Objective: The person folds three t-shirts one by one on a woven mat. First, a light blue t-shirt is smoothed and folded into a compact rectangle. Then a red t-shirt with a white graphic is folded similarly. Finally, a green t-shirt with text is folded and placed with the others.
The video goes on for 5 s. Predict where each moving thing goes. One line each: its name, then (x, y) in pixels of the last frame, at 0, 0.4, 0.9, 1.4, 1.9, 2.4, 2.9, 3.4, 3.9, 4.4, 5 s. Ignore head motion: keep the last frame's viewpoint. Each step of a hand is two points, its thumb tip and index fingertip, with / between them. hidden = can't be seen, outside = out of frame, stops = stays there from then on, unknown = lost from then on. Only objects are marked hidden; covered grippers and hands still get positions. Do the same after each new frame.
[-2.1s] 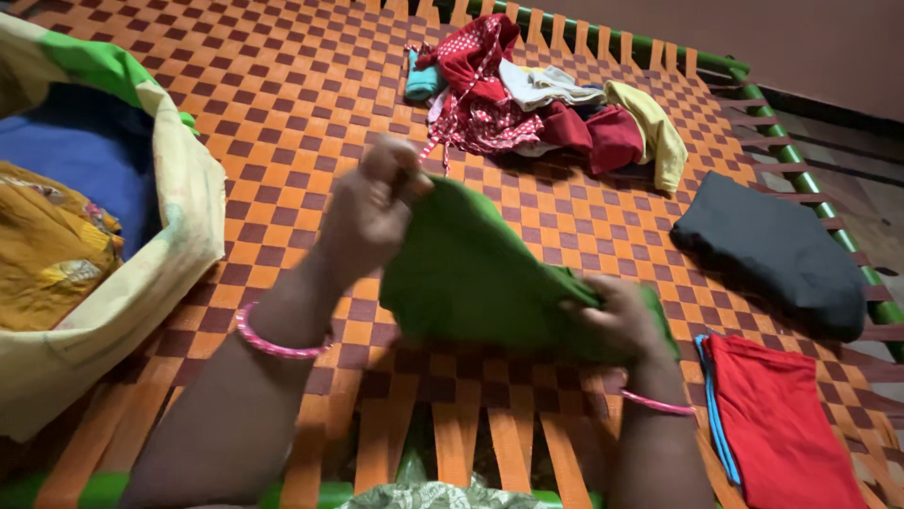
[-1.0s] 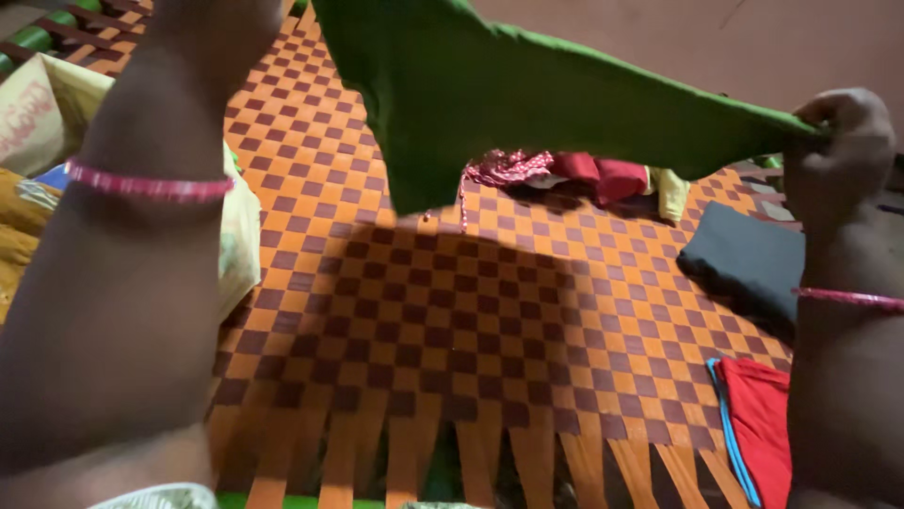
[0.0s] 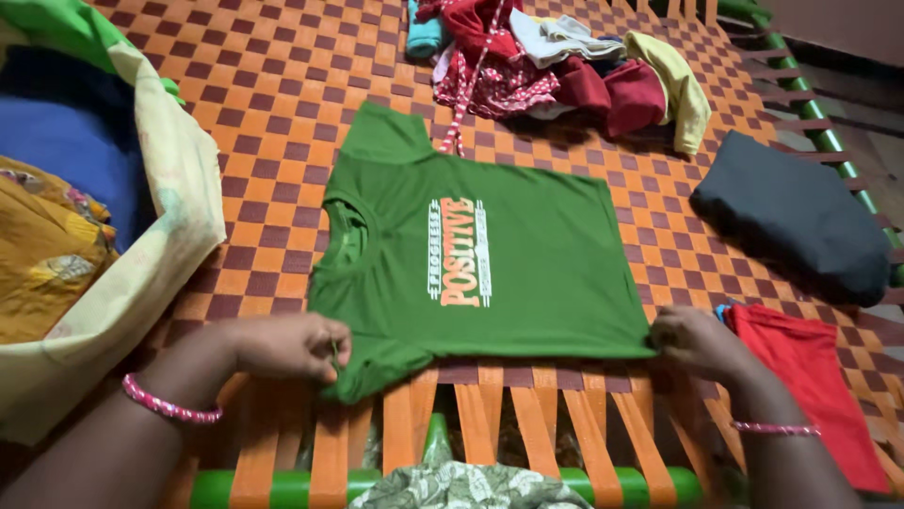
left hand: (332, 376)/(337, 362) (426, 256)/(431, 237) (445, 266)/(423, 218) unknown
right hand: (663, 343)/(653, 336) (551, 272)/(553, 233) (582, 248)/(607, 219) (517, 249)/(522, 211) (477, 299)/(485, 253) (558, 259)/(586, 219) (483, 268)/(495, 225) (487, 269)/(501, 228) (489, 270)/(502, 228) (532, 244)/(552, 206) (497, 214)/(509, 178)

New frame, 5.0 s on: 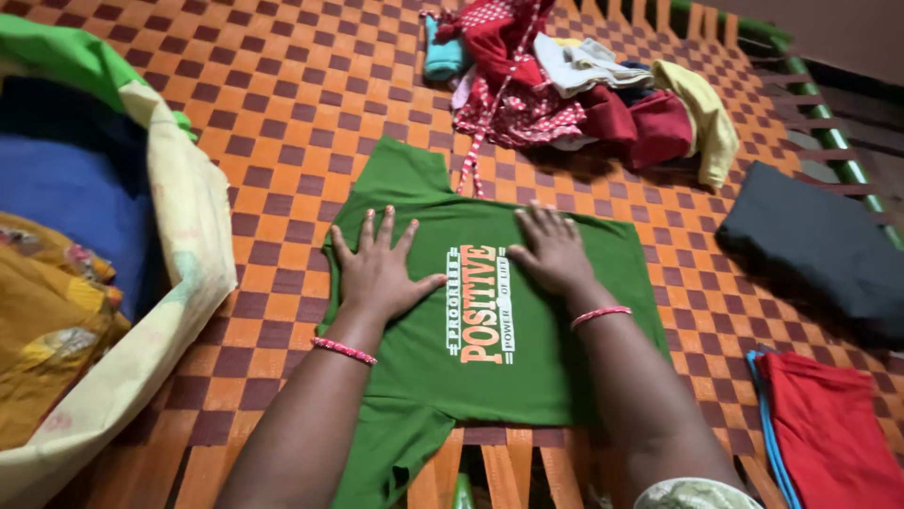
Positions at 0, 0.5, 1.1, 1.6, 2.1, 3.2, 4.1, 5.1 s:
left hand: (443, 277)/(412, 216) (444, 278)/(413, 219) (447, 276)/(415, 218) (446, 273)/(410, 216) (423, 252)/(411, 214) (423, 255)/(404, 212) (352, 322)/(306, 280) (407, 301)/(387, 276)
right hand: (511, 247)/(524, 207) (458, 315)/(460, 261) (525, 271)/(549, 227) (623, 302)/(656, 267) (418, 300)/(430, 250) (525, 322)/(539, 276) (589, 307)/(611, 271) (573, 335)/(583, 288)

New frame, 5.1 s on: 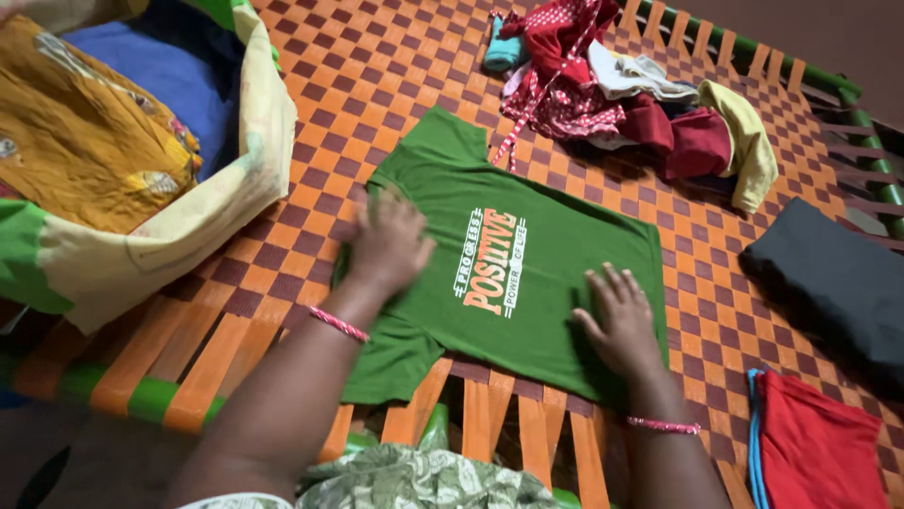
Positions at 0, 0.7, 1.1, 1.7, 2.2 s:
green t-shirt with text: (499, 266) (507, 259) (511, 250) (510, 246) (516, 239)
left hand: (430, 244)/(418, 220) (485, 321)/(489, 313) (471, 282)/(491, 263) (455, 268)/(465, 248) (394, 236)/(412, 217)
right hand: (574, 313)/(591, 273) (536, 355)/(528, 333) (637, 331)/(632, 308) (694, 314)/(692, 303) (721, 316)/(712, 305)

